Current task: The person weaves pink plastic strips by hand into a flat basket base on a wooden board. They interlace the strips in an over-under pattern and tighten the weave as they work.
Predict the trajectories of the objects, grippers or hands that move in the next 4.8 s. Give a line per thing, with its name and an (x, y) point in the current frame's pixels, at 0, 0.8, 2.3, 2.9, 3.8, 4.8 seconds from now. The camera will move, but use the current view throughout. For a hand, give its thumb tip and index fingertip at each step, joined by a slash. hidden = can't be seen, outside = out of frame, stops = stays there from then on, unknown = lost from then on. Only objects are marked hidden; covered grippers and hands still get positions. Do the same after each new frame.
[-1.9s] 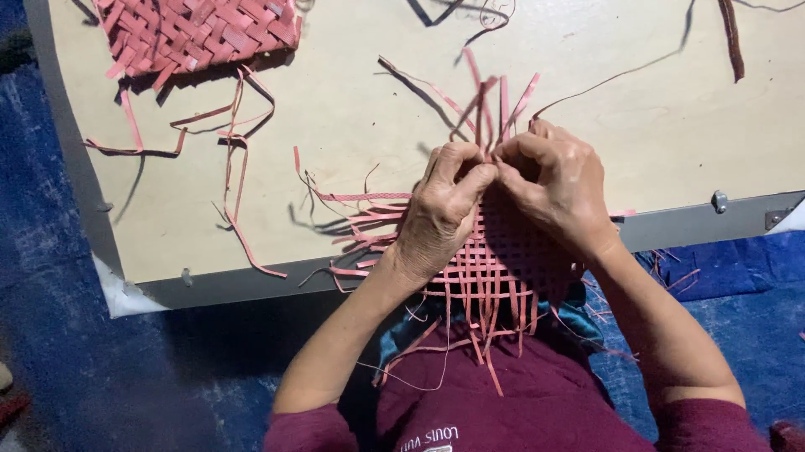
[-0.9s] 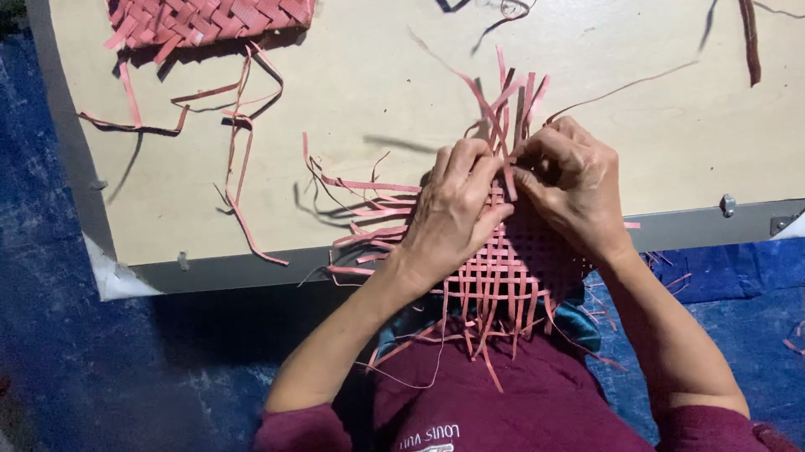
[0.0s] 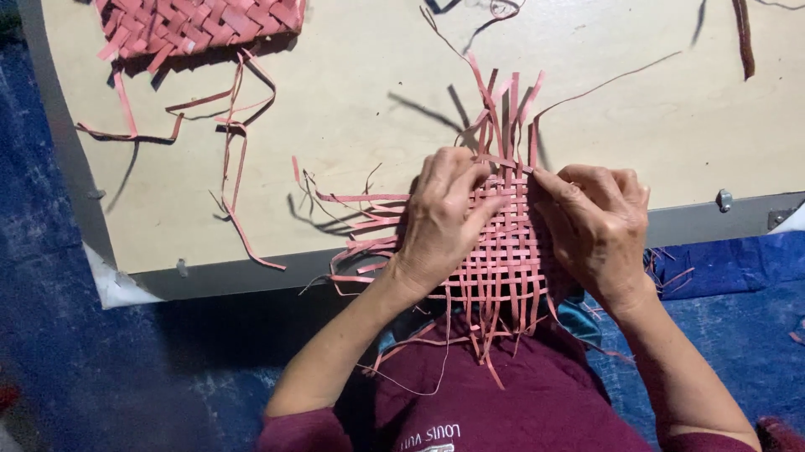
left hand: (502, 195)/(484, 177) (496, 176)/(486, 188) (478, 171)/(500, 134) (461, 194)/(504, 181) (483, 174)/(500, 134) (487, 187)/(489, 185)
right hand: (538, 192)/(534, 171) (546, 188)/(538, 175) (515, 180)/(518, 174) (521, 167)/(524, 163) (504, 203)/(504, 170) (542, 184)/(533, 167)

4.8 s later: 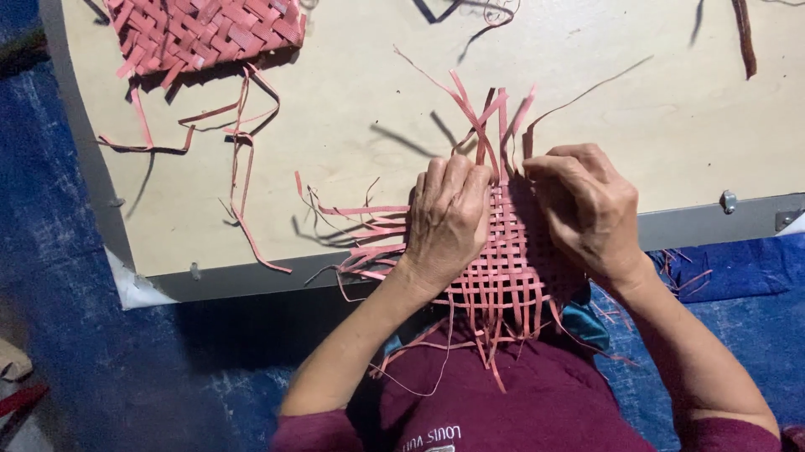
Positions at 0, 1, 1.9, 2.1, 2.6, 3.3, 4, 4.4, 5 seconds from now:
pink open-weave basket base with loose strip ends: (496, 239) (483, 183) (488, 191) (488, 189) (487, 194) (481, 194) stops
left hand: (482, 188)/(484, 186) (467, 121)/(479, 116) (471, 139)/(473, 132) (472, 134)/(474, 130) (469, 138)/(475, 135) (455, 156)/(476, 131) (391, 129)/(385, 102) (446, 129)/(456, 71) (437, 147)/(474, 156)
right hand: (537, 184)/(526, 167) (516, 121)/(514, 112) (512, 153)/(510, 119) (509, 153)/(525, 117) (512, 153)/(522, 131) (508, 142)/(485, 125) (477, 142)/(451, 136) (481, 128)/(482, 122) (487, 124)/(475, 127)

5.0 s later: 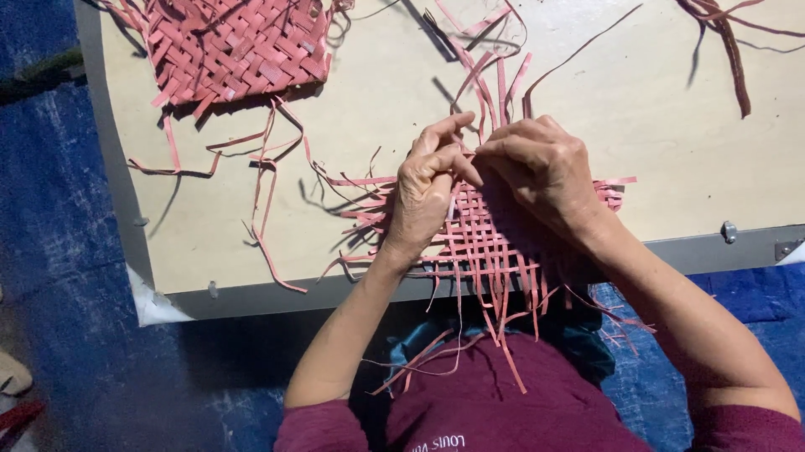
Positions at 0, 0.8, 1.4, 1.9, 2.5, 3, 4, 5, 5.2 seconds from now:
left hand: (447, 175)/(482, 184) (480, 163)/(480, 175) (458, 160)/(464, 158) (468, 179)/(471, 153) (450, 175)/(469, 154) (443, 184)/(462, 156) (440, 221)/(445, 222) (440, 198)/(451, 185) (446, 202)/(463, 172)
right hand: (493, 153)/(483, 156) (506, 153)/(483, 157) (505, 162)/(494, 158) (489, 175)/(492, 150) (616, 125)/(608, 109) (548, 172)/(522, 159) (473, 125)/(452, 115) (458, 131)/(438, 104) (484, 132)/(460, 54)

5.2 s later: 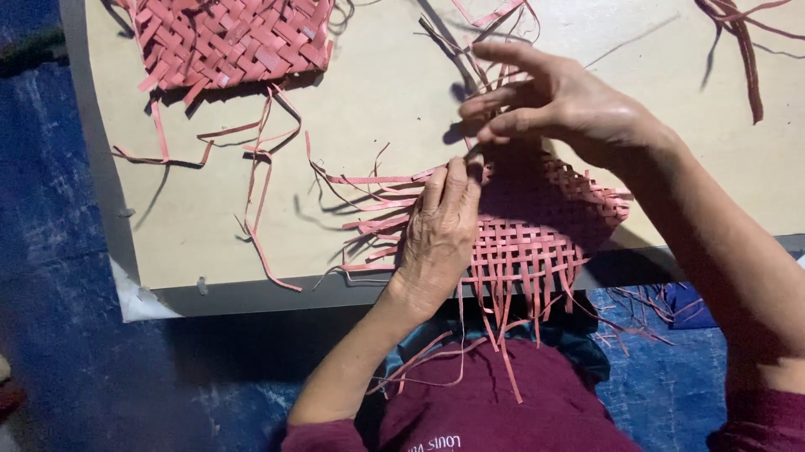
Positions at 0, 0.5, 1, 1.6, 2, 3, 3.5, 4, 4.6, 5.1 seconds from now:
pink open-weave basket base with loose strip ends: (491, 216) (492, 217) (489, 215) (488, 166) (488, 170) (493, 175) (497, 178) (497, 174) (496, 177) (504, 174)
left hand: (451, 203)/(470, 173) (456, 200)/(473, 158) (448, 199)/(470, 169) (438, 145)/(466, 116) (434, 143)/(471, 101) (453, 146)/(476, 107) (453, 145)/(479, 107) (451, 143)/(479, 107) (448, 156)/(516, 122) (451, 157)/(518, 120)
right hand: (496, 134)/(472, 50) (494, 113)/(493, 61) (472, 128)/(451, 97) (478, 74)/(457, 30) (518, 127)/(512, 132) (485, 286)/(496, 288) (460, 328)/(468, 320) (472, 310)/(474, 315) (456, 323)/(473, 327) (478, 352)/(493, 346)

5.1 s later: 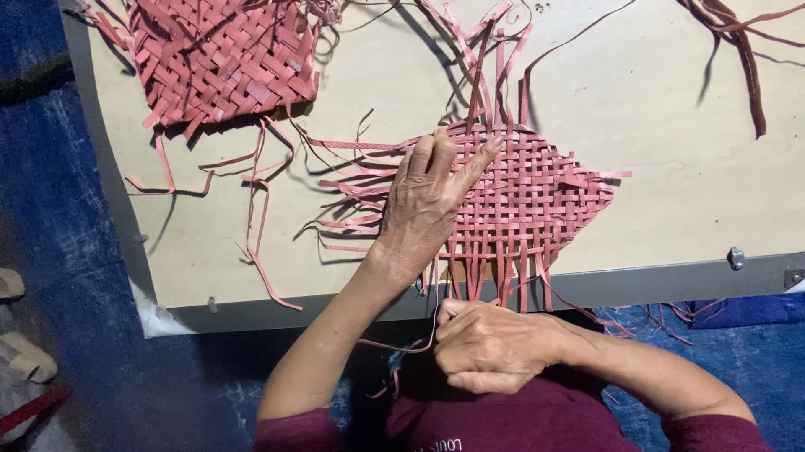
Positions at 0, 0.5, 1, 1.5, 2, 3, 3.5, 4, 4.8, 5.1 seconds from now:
pink open-weave basket base with loose strip ends: (481, 195) (483, 197) (480, 200) (476, 198) (477, 199) (474, 203) (475, 205) (473, 205) stops
left hand: (432, 173)/(496, 136) (428, 176)/(494, 141) (425, 177)/(453, 126) (428, 173)/(454, 125) (433, 172)/(454, 126) (430, 174)/(461, 130) (434, 175)/(458, 130) (451, 152)/(462, 127) (456, 141)/(462, 134) (448, 145)/(463, 139)
right hand: (449, 385)/(470, 374) (452, 395)/(470, 388) (530, 142)/(515, 99) (508, 110)/(499, 110) (493, 91)/(518, 100) (489, 130)/(513, 105) (482, 143)/(490, 128) (520, 111)/(484, 119) (483, 138)/(488, 128) (480, 173)/(490, 131)

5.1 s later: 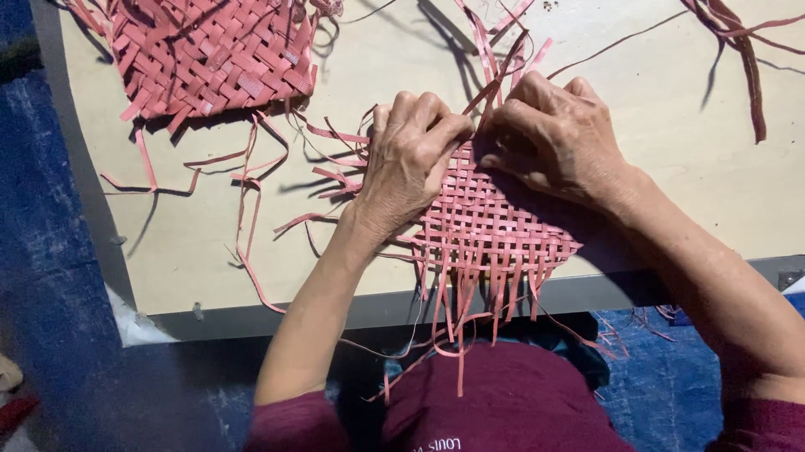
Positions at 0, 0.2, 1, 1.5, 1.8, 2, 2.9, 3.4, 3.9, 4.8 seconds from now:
pink open-weave basket base with loose strip ends: (470, 201) (472, 201) (465, 198) (464, 199) (465, 198) (463, 198) (467, 240) stops
left hand: (447, 133)/(463, 127) (449, 136)/(461, 123) (448, 131)/(469, 91) (458, 134)/(473, 106) (442, 129)/(468, 120) (442, 127)/(462, 121) (461, 178)/(468, 171) (464, 177)/(464, 170) (448, 176)/(457, 167) (465, 190)/(458, 157)
right hand: (479, 162)/(489, 120) (480, 143)/(488, 121) (483, 140)/(502, 126) (484, 142)/(504, 125) (483, 145)/(502, 124) (481, 150)/(502, 122) (485, 182)/(486, 173) (484, 189)/(484, 177) (479, 194)/(480, 178) (482, 187)/(482, 173)

